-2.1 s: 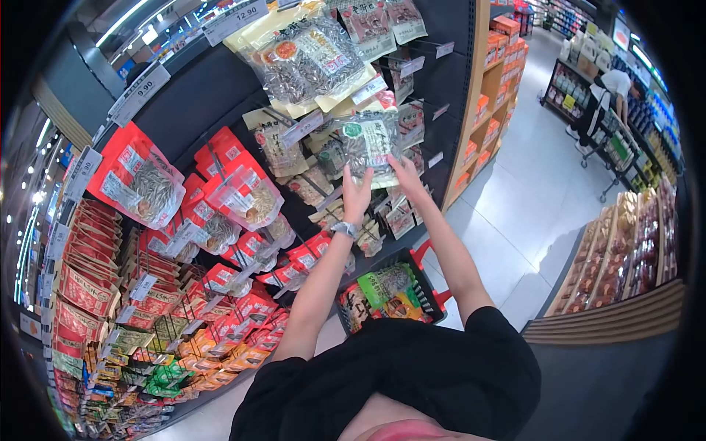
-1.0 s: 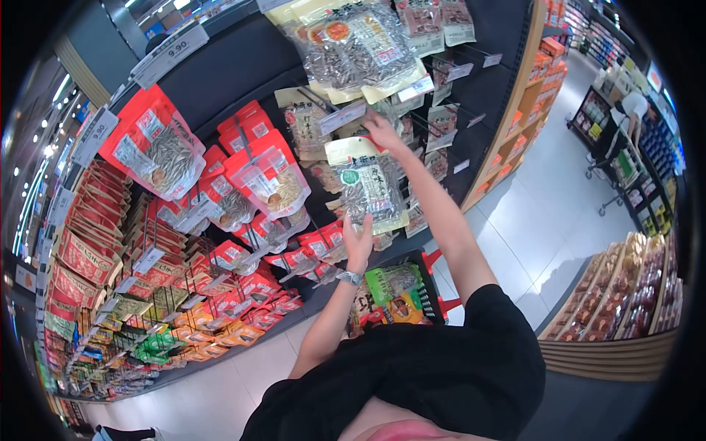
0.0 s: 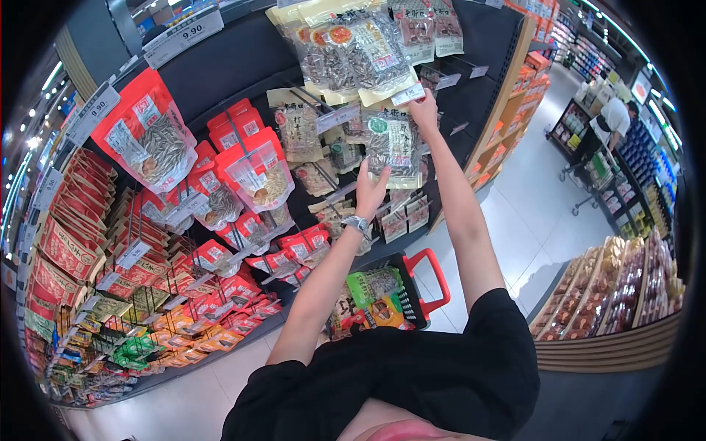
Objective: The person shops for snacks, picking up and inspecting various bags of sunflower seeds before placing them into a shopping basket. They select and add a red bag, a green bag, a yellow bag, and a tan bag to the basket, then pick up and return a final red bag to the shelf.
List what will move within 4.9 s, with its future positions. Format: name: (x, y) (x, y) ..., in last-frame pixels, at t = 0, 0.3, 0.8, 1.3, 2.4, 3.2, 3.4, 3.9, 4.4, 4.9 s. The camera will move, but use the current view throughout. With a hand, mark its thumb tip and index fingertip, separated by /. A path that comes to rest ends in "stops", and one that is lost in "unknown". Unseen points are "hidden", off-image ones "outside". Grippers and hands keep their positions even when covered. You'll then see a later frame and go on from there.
cream and clear seed bag with green round label: (392, 144) (387, 147) (398, 147) (394, 145) (369, 125) stops
black shopping basket with red handle: (377, 298) (377, 298) (377, 298) (377, 298) (377, 298) (374, 304) (370, 308) (357, 323) (341, 342) (320, 366)
light green sunflower seed bag: (375, 286) (375, 286) (375, 286) (375, 286) (375, 286) (376, 282) (374, 285) (366, 293) (355, 313) (338, 340)
orange-yellow seed bag with red 20g banner: (385, 313) (385, 313) (385, 313) (385, 313) (385, 313) (385, 315) (382, 319) (372, 329) (355, 348) (331, 373)
red and cream seed bag with large black characters: (343, 310) (343, 310) (343, 310) (343, 310) (343, 310) (344, 298) (340, 306) (322, 328) (305, 349) (288, 373)
left hand: (390, 168)/(374, 155) (384, 167)/(376, 161) (397, 164)/(383, 154) (396, 161)/(382, 153) (320, 338)/(320, 339) (330, 352)/(328, 353) (323, 365)/(322, 366) (307, 417)/(308, 416) outside (314, 426)/(314, 425)
right hand: (408, 97)/(415, 93) (399, 102)/(404, 93) (403, 96)/(414, 89) (403, 96)/(408, 86) (392, 143)/(406, 137) (429, 268)/(432, 267) (429, 274)/(431, 276) (418, 283)/(424, 285) (403, 312)/(408, 315) (376, 359)/(379, 362)

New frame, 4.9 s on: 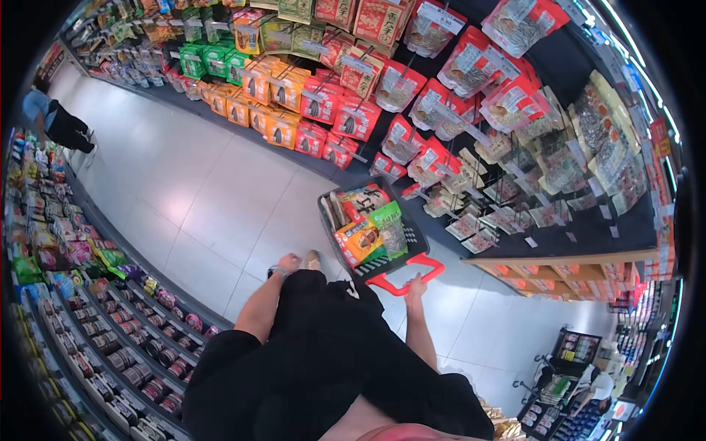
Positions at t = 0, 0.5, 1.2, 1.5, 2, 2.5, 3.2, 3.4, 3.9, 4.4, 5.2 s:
black shopping basket with red handle: (372, 228) (347, 217) (318, 196) (312, 189) (296, 171) (255, 149) (212, 122) (204, 115) (193, 106) (179, 101) (179, 107)
light green sunflower seed bag: (389, 229) (365, 226) (337, 204) (330, 192) (314, 166) (272, 139) (227, 110) (218, 103) (203, 93) (192, 88) (190, 93)
orange-yellow seed bag with red 20g banner: (360, 241) (328, 224) (300, 200) (295, 199) (285, 185) (245, 159) (200, 126) (193, 118) (179, 108) (168, 100) (165, 105)
red and cream seed bag with large black characters: (363, 203) (348, 190) (325, 173) (310, 168) (284, 156) (248, 141) (211, 118) (203, 113) (188, 106) (179, 100) (180, 106)
left hand: (306, 259)/(302, 259) (359, 286)/(353, 276) (315, 254)/(314, 251) (319, 243)/(316, 240) (328, 208)/(323, 204) (292, 170)/(293, 163) (227, 134)/(233, 123) (216, 126)/(222, 114) (199, 109)/(206, 99) (176, 100)/(188, 95) (166, 99)/(167, 101)
right hand: (422, 270)/(419, 274) (363, 264)/(359, 269) (323, 241)/(320, 245) (324, 230)/(326, 232) (328, 190)/(332, 188) (290, 150)/(293, 150) (229, 113)/(231, 117) (215, 103)/(219, 107) (197, 88)/(205, 90) (180, 80)/(185, 84) (154, 74)/(160, 71)

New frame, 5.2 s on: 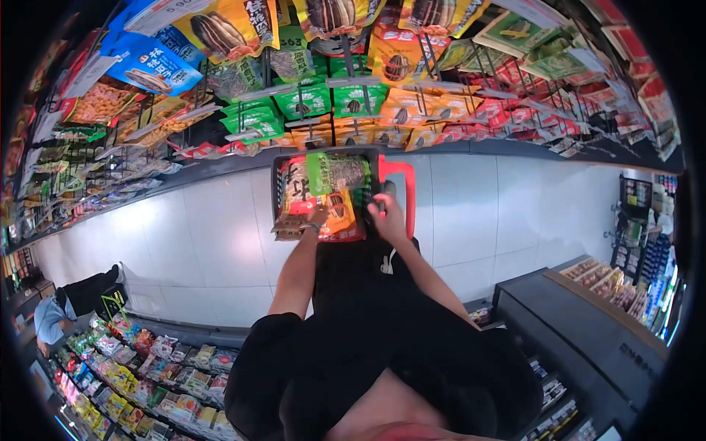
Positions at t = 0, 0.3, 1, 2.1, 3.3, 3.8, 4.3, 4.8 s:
light green sunflower seed bag: (336, 173) (336, 173) (342, 173) (358, 189) (284, 132) (287, 131) (283, 111) (274, 93)
left hand: (331, 205)/(330, 206) (310, 186)/(306, 186) (339, 190)/(338, 189) (352, 212)/(336, 187) (278, 160)/(250, 144) (279, 156)/(250, 141) (291, 160)/(270, 152) (284, 125)/(255, 126)
right hand: (374, 207)/(381, 196) (350, 206)/(354, 197) (366, 199)/(376, 183) (379, 211)/(384, 188) (306, 155)/(326, 115) (306, 154)/(331, 120) (296, 131)/(327, 105) (310, 154)/(327, 126)

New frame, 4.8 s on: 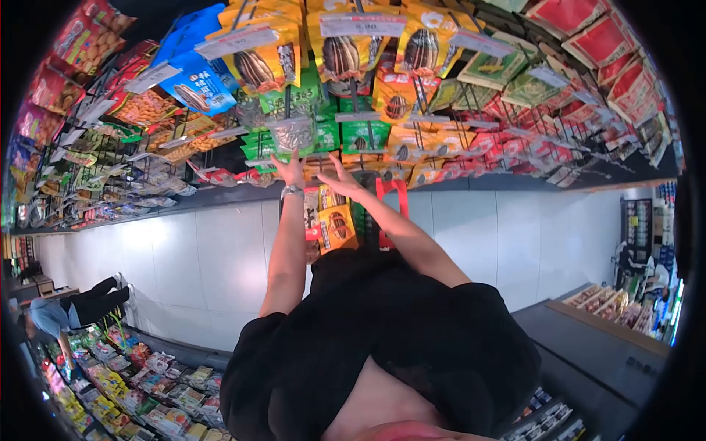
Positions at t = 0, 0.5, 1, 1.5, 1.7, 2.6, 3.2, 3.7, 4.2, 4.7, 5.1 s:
light green sunflower seed bag: (292, 123) (308, 113) stops
orange-yellow seed bag with red 20g banner: (338, 226) (338, 226) (337, 223) (336, 224) (339, 235) (387, 238) (392, 190) (388, 200) (401, 188) (420, 159) (421, 152)
left hand: (300, 152)/(275, 151) (312, 216)/(300, 210) (325, 246)/(323, 241) (331, 257)/(330, 252) (337, 250)/(331, 241) (347, 226)/(351, 210) (353, 216)/(356, 206) (376, 226)/(370, 210) (390, 211)/(387, 196) (408, 182)/(403, 166) (412, 173)/(406, 163)
right hand: (320, 176)/(335, 154) (347, 226)/(356, 220) (350, 250)/(356, 248) (348, 238)/(350, 240) (348, 231)/(349, 233) (416, 192)/(407, 197) (404, 208)/(401, 196) (412, 206)/(405, 197) (411, 204)/(415, 190) (430, 176)/(435, 162) (437, 166)/(442, 156)

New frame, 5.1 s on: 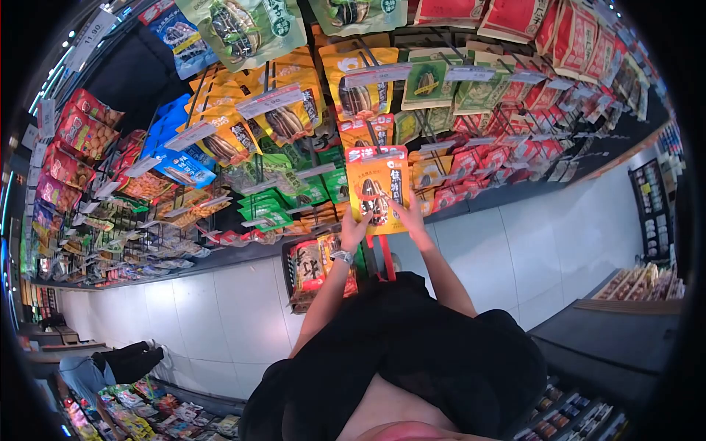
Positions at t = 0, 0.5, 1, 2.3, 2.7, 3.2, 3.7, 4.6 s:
black shopping basket with red handle: (329, 269) (329, 269) (329, 269) (332, 274) (348, 272) (371, 262) (362, 261) (362, 261)
orange-yellow seed bag with red 20g banner: (378, 191) (379, 185) (377, 166) (370, 149) stops
red and cream seed bag with large black characters: (308, 265) (308, 265) (308, 265) (310, 272) (330, 270) (359, 262) (340, 258) (336, 253)
left hand: (372, 213)/(365, 204) (370, 221)/(364, 216) (352, 260)/(348, 256) (339, 310)/(339, 311) (371, 308)/(369, 309) (369, 303)/(368, 304) (329, 294)/(329, 294) (305, 285)/(306, 284)
right hand: (392, 201)/(398, 190) (397, 206)/(398, 204) (391, 183)/(396, 183) (385, 248)/(385, 256) (406, 244)/(405, 252) (431, 241)/(437, 239) (368, 271)/(372, 271) (349, 270)/(351, 276)

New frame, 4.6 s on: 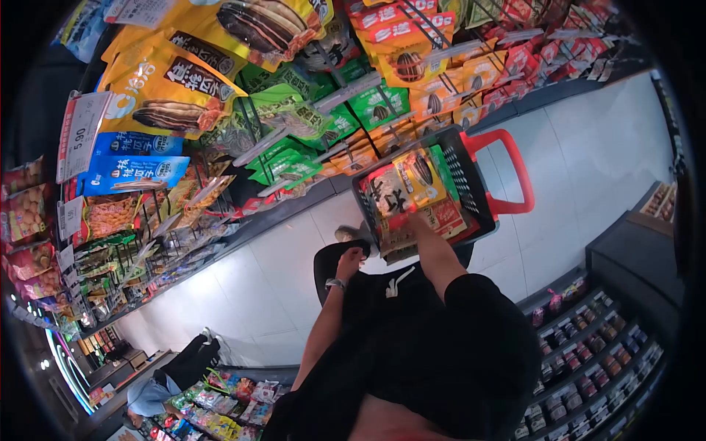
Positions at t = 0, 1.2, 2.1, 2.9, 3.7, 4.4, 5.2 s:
red and cream seed bag with large black characters: (389, 196) (409, 221) (413, 177) (370, 149) (359, 137) (338, 85) (331, 63)
left hand: (363, 252)/(364, 249) (407, 211)/(407, 219) (400, 208)/(368, 181) (381, 193)/(342, 172) (371, 201)/(341, 182) (339, 251)/(308, 232) (364, 253)/(352, 239)
right hand: (409, 212)/(413, 219) (433, 251)/(431, 206) (431, 197)/(428, 178) (402, 158)/(400, 133) (383, 137)/(388, 123) (357, 83)/(380, 90) (421, 110)/(428, 112)

